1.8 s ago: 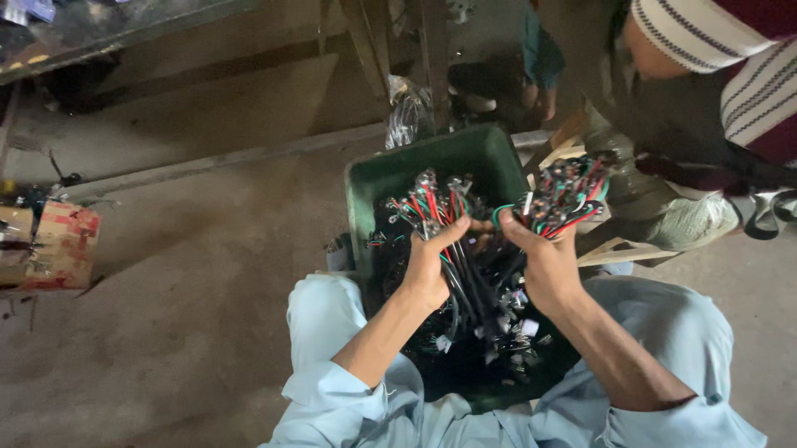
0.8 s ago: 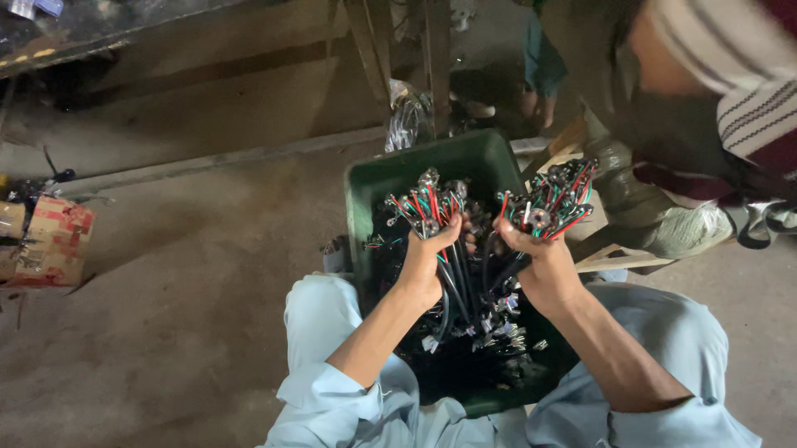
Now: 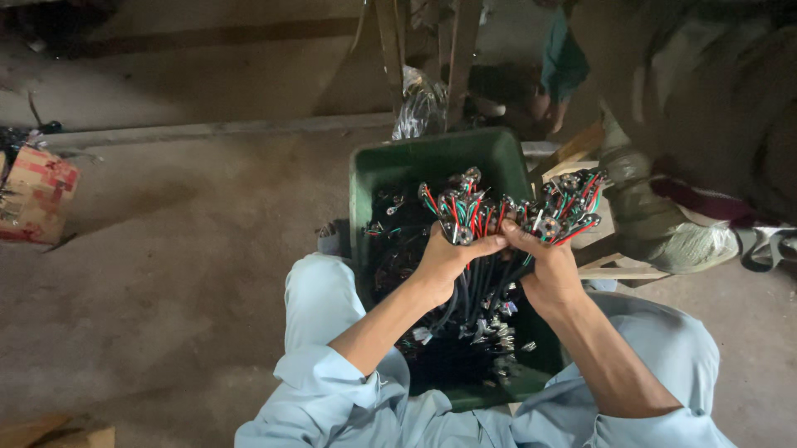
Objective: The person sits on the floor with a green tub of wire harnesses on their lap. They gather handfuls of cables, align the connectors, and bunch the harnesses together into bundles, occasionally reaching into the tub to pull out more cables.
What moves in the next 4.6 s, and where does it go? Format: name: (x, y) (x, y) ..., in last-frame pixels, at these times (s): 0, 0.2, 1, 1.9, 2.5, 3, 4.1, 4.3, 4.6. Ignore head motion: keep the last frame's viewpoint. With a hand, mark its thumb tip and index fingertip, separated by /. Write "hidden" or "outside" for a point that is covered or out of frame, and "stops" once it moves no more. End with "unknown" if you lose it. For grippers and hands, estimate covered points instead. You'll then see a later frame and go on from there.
bundle of black wire harnesses: (548, 221) (546, 224) (545, 222) (538, 225) (549, 223) (531, 223) (532, 226) (528, 231) (522, 233)
smaller bundle of black wire harnesses: (466, 236) (465, 240) (437, 229) (453, 233) (451, 232) (452, 235) (438, 231) stops
left hand: (501, 243)/(500, 223) (494, 236)/(493, 225) (466, 218)/(465, 214) (476, 225)/(478, 228) (478, 222)/(479, 224) (487, 241)/(484, 232) (466, 231)/(463, 216) (465, 234)/(464, 222) (469, 232)/(467, 227)
right hand: (509, 226)/(511, 216) (509, 228)/(511, 214) (509, 219)/(508, 214) (492, 234)/(499, 225) (499, 233)/(508, 225) (491, 228)/(493, 224) (483, 240)/(495, 216) (478, 243)/(494, 220) (467, 251)/(483, 223)

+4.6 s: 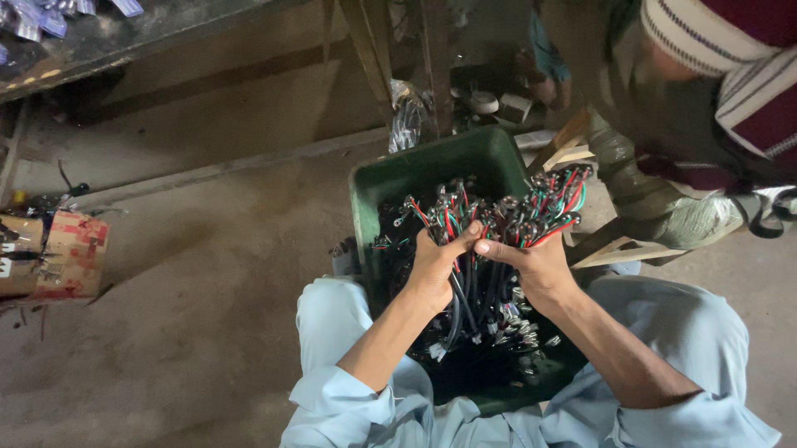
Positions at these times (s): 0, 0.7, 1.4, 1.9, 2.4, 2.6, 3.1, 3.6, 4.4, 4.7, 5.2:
bundle of black wire harnesses: (536, 221) (545, 221) (553, 223) (540, 231) (522, 242) (514, 246) (463, 278) (472, 250) (470, 268) (479, 262) (477, 264)
smaller bundle of black wire harnesses: (451, 234) (449, 238) (452, 245) (454, 247) (431, 245) (429, 239) (402, 269) (404, 261) (403, 266) (409, 267) (412, 265)
left hand: (478, 228)/(477, 223) (474, 231)/(475, 220) (470, 234)/(473, 230) (478, 249)/(476, 231) (474, 252)/(476, 234) (474, 246)/(473, 231) (453, 255)/(452, 245) (431, 274)/(430, 270) stops
right hand: (479, 248)/(492, 216) (490, 232)/(501, 220) (505, 233)/(517, 217) (487, 247)/(498, 228) (471, 265)/(490, 238) (472, 265)/(491, 235) (432, 286)/(445, 262) (445, 264)/(439, 260) (436, 276)/(443, 266) (445, 267)/(453, 260) (443, 270)/(455, 257)

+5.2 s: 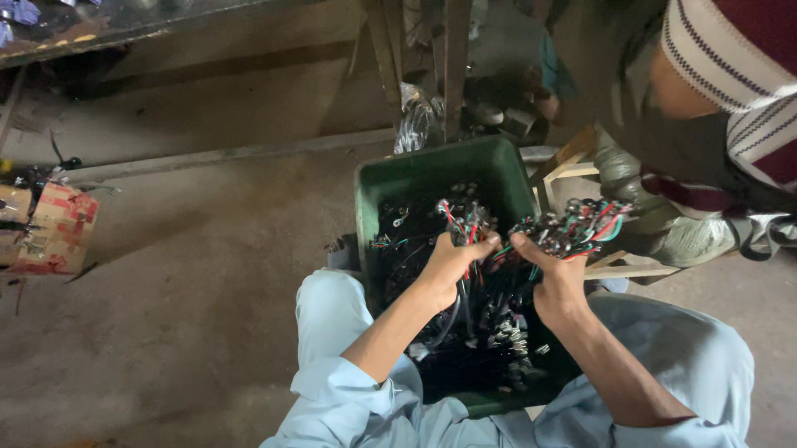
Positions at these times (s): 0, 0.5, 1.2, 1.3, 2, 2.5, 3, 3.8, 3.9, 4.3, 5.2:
bundle of black wire harnesses: (564, 234) (550, 244) (551, 242) (564, 239) (555, 245) (563, 247) (558, 249) (565, 245) (564, 244) (548, 250) (577, 243)
smaller bundle of black wire harnesses: (468, 236) (459, 254) (455, 248) (455, 247) (461, 243) (462, 248) (462, 246) (464, 247) (466, 246) (466, 252) (453, 249)
left hand: (494, 243)/(495, 239) (473, 236)/(493, 219) (467, 229)/(482, 233) (475, 226)/(485, 231) (489, 252)/(494, 247) (490, 249)/(489, 242) (493, 251)/(495, 247) (492, 245)/(496, 245) (494, 248)/(499, 248) (491, 261)/(486, 261) (456, 262)/(474, 222)
right hand: (517, 240)/(533, 226) (502, 260)/(517, 240) (500, 267)/(512, 241) (511, 261)/(524, 236) (505, 264)/(515, 243) (513, 263)/(527, 242) (507, 261)/(519, 244) (517, 259)/(534, 238) (516, 259)/(532, 238) (502, 274)/(516, 232) (539, 258)/(556, 215)

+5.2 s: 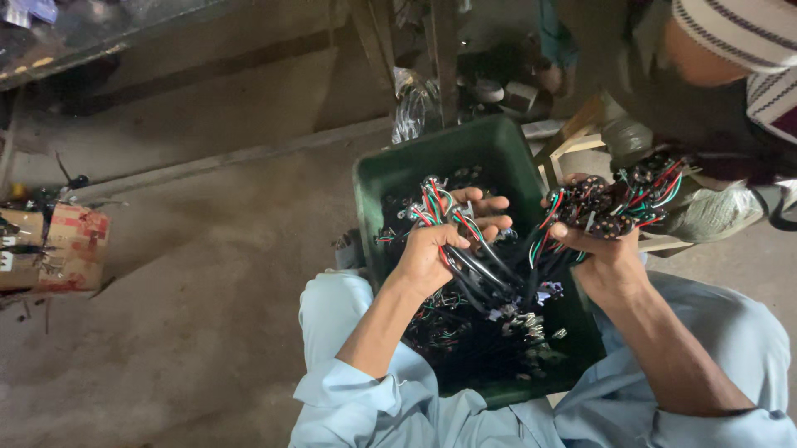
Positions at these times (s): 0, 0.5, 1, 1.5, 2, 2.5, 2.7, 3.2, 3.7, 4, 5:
bundle of black wire harnesses: (598, 212) (592, 213) (568, 218) (541, 225) (554, 222) (591, 206) (603, 203) (605, 206) (584, 200) (544, 202) (538, 205)
smaller bundle of black wire harnesses: (453, 231) (454, 232) (458, 224) (451, 224) (472, 224) (430, 218) (403, 212) (317, 221) (368, 211) (407, 215) (411, 211)
left hand: (457, 245)/(475, 198) (468, 233)/(470, 199) (491, 224)/(489, 212) (491, 225)/(485, 218) (503, 222)/(492, 246) (455, 214)/(455, 222) (427, 201)/(427, 212) (319, 174)/(323, 185) (396, 216)/(393, 211) (438, 217)/(431, 208) (427, 199)/(437, 179)
right hand: (553, 233)/(571, 181) (544, 238)/(562, 189) (518, 248)/(536, 202) (494, 255)/(514, 209) (506, 249)/(528, 199) (544, 217)/(563, 190) (551, 213)/(582, 178) (582, 203)/(594, 175) (552, 212)/(550, 199) (507, 219)/(529, 185) (510, 225)/(512, 191)

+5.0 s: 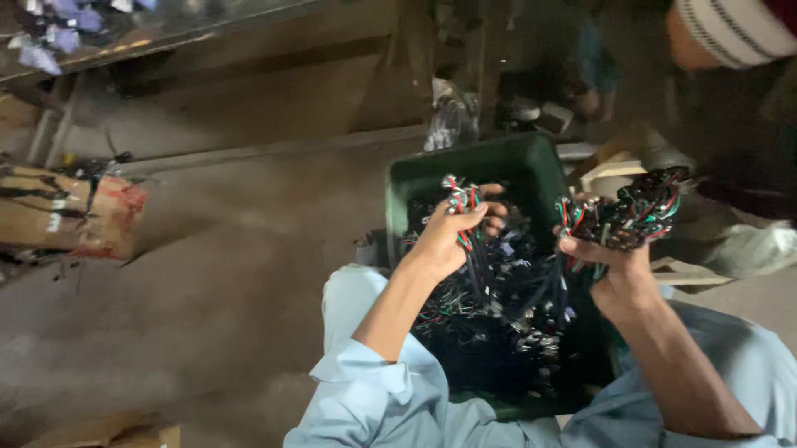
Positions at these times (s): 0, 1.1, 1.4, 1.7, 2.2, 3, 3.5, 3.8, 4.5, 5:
bundle of black wire harnesses: (608, 224) (541, 236) (545, 238) (560, 242) (578, 238) (594, 233) (586, 231) (583, 232) (570, 237) (554, 236)
smaller bundle of black wire harnesses: (466, 218) (466, 220) (455, 219) (459, 215) (470, 221) (484, 241) (487, 242) (485, 239) (475, 243) (487, 240)
left hand: (485, 207)/(496, 187) (487, 236)/(490, 202) (470, 207)/(473, 186) (477, 201)/(478, 196) (500, 223)/(496, 213) (483, 241)/(532, 215) (478, 244)/(535, 205) (480, 235)/(533, 203) (473, 223)/(514, 206) (496, 232)/(528, 205)
right hand: (575, 242)/(577, 207) (504, 268)/(509, 230) (501, 269)/(517, 224) (509, 267)/(536, 222) (527, 265)/(552, 218) (542, 251)/(570, 209) (536, 253)/(559, 206) (530, 254)/(551, 210) (526, 267)/(537, 218) (509, 270)/(524, 232)

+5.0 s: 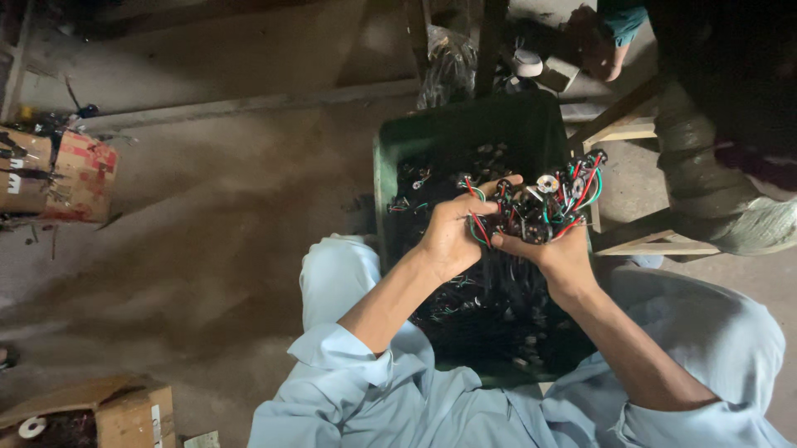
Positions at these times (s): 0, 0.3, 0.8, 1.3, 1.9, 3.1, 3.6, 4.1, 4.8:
bundle of black wire harnesses: (543, 212) (548, 208) (553, 206) (553, 209) (543, 210) (476, 197) (413, 187) (414, 195) (469, 207)
smaller bundle of black wire harnesses: (476, 214) (480, 207) (482, 192) (505, 192) hidden hidden hidden hidden hidden
left hand: (486, 206)/(519, 178) (484, 252)/(516, 168) (492, 233)/(511, 166) (506, 212)/(508, 184) (540, 261)/(521, 178) (501, 213)/(490, 187) (381, 156)/(381, 135) (380, 154)/(381, 139) (495, 207)/(482, 191)
right hand: (496, 245)/(513, 206) (500, 237)/(524, 193) (496, 229)/(523, 189) (506, 222)/(528, 192) (509, 234)/(513, 203) (486, 255)/(486, 179) (561, 170)/(515, 172) (532, 171)/(495, 173) (466, 251)/(493, 189)

